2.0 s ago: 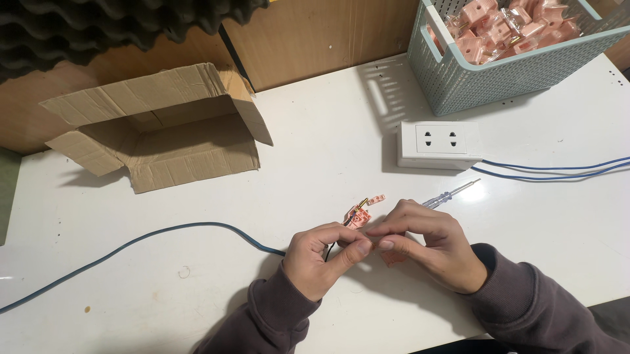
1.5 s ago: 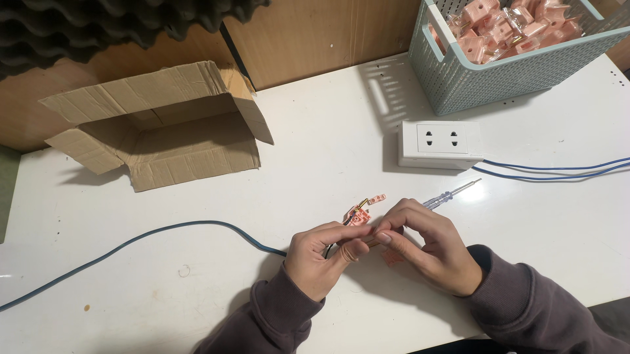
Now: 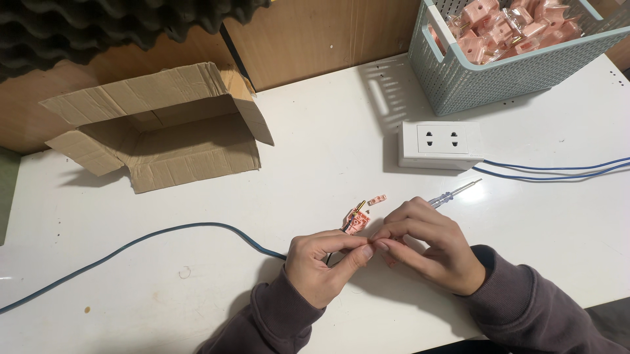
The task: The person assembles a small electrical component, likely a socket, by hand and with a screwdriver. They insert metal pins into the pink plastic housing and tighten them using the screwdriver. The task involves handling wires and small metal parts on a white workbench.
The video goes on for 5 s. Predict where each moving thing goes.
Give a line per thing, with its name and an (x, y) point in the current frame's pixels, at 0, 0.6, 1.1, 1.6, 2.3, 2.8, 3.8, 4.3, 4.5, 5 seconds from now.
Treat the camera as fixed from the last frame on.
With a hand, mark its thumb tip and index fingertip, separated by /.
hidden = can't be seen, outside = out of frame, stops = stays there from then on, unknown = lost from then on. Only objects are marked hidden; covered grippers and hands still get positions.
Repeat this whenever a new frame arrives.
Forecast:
brass plug pin: hidden hidden hidden hidden (377, 246) (375, 245) (372, 245) (368, 244) (369, 241) (363, 237)
left hand: (368, 249)/(373, 247) (375, 257)/(377, 246) (367, 248)/(371, 253) (371, 244)/(365, 234) (364, 242)/(365, 239) (368, 244)/(368, 239) (356, 241)/(352, 215) (361, 246)/(348, 211) (368, 255)/(351, 211) (362, 243)/(347, 211)
right hand: (383, 242)/(379, 242) (386, 240)/(382, 241) (385, 241)/(381, 242) (386, 234)/(387, 237) (391, 231)/(377, 220) (381, 240)/(372, 237) (378, 246)/(370, 238) (382, 243)/(365, 236) (378, 240)/(370, 235) (380, 243)/(366, 231)

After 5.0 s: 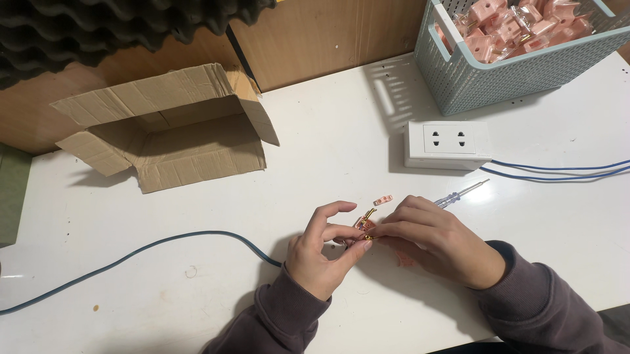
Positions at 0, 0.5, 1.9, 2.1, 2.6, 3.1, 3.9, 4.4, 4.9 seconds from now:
brass plug pin: (369, 237) (371, 238) (390, 229) (388, 229) (382, 234) (381, 237) (380, 238) stops
left hand: (368, 243)/(353, 211) (368, 245)/(352, 212) (365, 241)/(370, 230) (368, 240)/(370, 231) (368, 241)/(371, 233) (371, 244)/(372, 233) (376, 249)/(370, 238) (365, 247)/(373, 236) (377, 256)/(367, 250)
right hand: (386, 243)/(372, 231) (388, 238)/(370, 230) (400, 231)/(394, 223) (398, 232)/(393, 222) (395, 235)/(390, 226) (393, 237)/(388, 231) (391, 239)/(387, 234) stops

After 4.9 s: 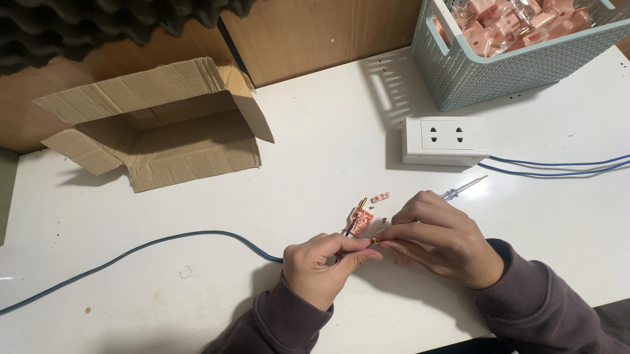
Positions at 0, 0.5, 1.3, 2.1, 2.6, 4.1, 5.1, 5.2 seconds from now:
brass plug pin: (375, 241) (373, 245) (377, 247) (372, 220) stops
left hand: (374, 254)/(365, 248) (368, 251)/(370, 224) (373, 254)/(374, 247) (358, 234)/(353, 224) (363, 231)/(360, 230) stops
right hand: (388, 242)/(382, 234) (388, 245)/(380, 237) (392, 250)/(382, 240) (384, 225)/(374, 214) (380, 227)/(372, 217) (385, 227)/(372, 218) (390, 225)/(375, 218) (387, 232)/(374, 218)

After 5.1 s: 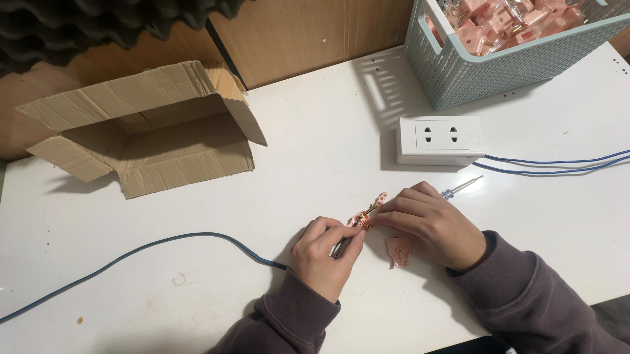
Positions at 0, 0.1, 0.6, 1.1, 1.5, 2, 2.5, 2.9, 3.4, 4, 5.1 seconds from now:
left hand: (360, 231)/(358, 234) (361, 233)/(359, 234) (354, 227)/(354, 232) (359, 230)/(358, 232) (357, 233)/(360, 231) (360, 232)/(360, 224) (363, 234)/(356, 217) (362, 233)/(354, 223) (361, 230)/(356, 223) (362, 230)/(361, 227) (364, 232)/(370, 219)
right hand: (385, 227)/(370, 219) (382, 233)/(370, 219) (387, 222)/(368, 220) (384, 223)/(367, 220) (382, 227)/(367, 221) (388, 231)/(368, 220) (390, 229)/(371, 222) (385, 220)/(382, 192) (375, 222)/(364, 221) (379, 218)/(364, 221) (385, 212)/(393, 253)

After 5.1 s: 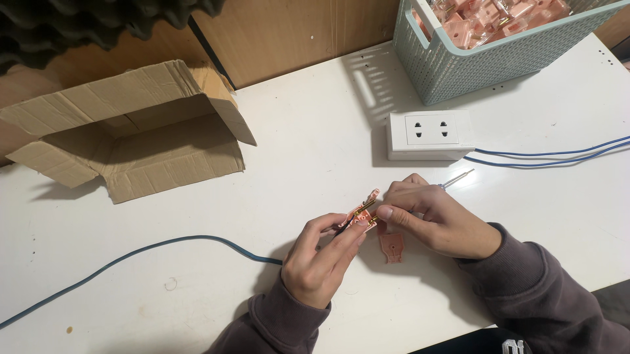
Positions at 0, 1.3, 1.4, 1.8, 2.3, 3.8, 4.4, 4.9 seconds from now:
pink plug housing: (358, 220) (354, 229) (354, 229) (353, 229) (349, 230) stops
brass plug pin: (365, 206) (359, 207) (358, 207) (361, 209) (363, 212) (356, 219) stops
brass plug pin: (372, 221) (367, 229) (366, 229) (366, 229) (364, 229) (363, 229) (363, 231) (359, 228)
left hand: (357, 231)/(362, 218) (366, 241)/(351, 206) (365, 240)/(353, 207) (363, 240)/(352, 209) (360, 238)/(356, 215) (361, 241)/(358, 215) (362, 242)/(358, 216) (359, 240)/(348, 208)
right hand: (377, 211)/(386, 252) (372, 221)/(372, 243) (371, 219)/(383, 249) (372, 223)/(373, 246) (370, 225)/(369, 245) (362, 213)/(358, 223) (361, 221)/(362, 225) (361, 230)/(356, 235)

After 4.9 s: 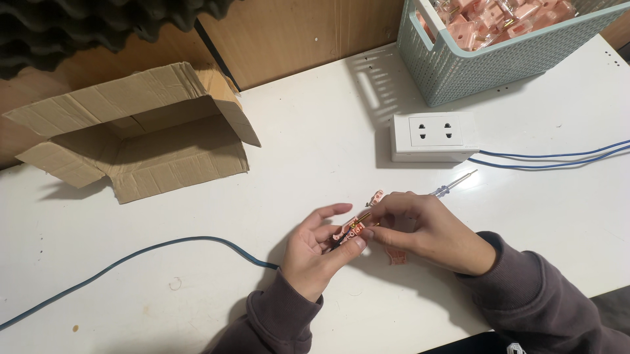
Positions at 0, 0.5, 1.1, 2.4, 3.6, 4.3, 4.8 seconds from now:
dark blue power cable: (168, 242) (170, 242) (169, 242) (167, 243) (157, 247) stops
brass plug pin: (362, 217) (367, 215) (366, 215) (354, 206) (363, 212) (363, 211) (359, 220)
left hand: (363, 241)/(352, 209) (365, 249)/(354, 205) (360, 244)/(353, 211) (352, 242)/(346, 208) (347, 229)/(356, 214) (349, 233)/(354, 214) (357, 243)/(356, 216)
right hand: (365, 231)/(360, 235) (371, 230)/(365, 237) (369, 227)/(364, 238) (391, 216)/(380, 210) (368, 233)/(357, 225) (367, 231)/(356, 225) (375, 243)/(362, 238)

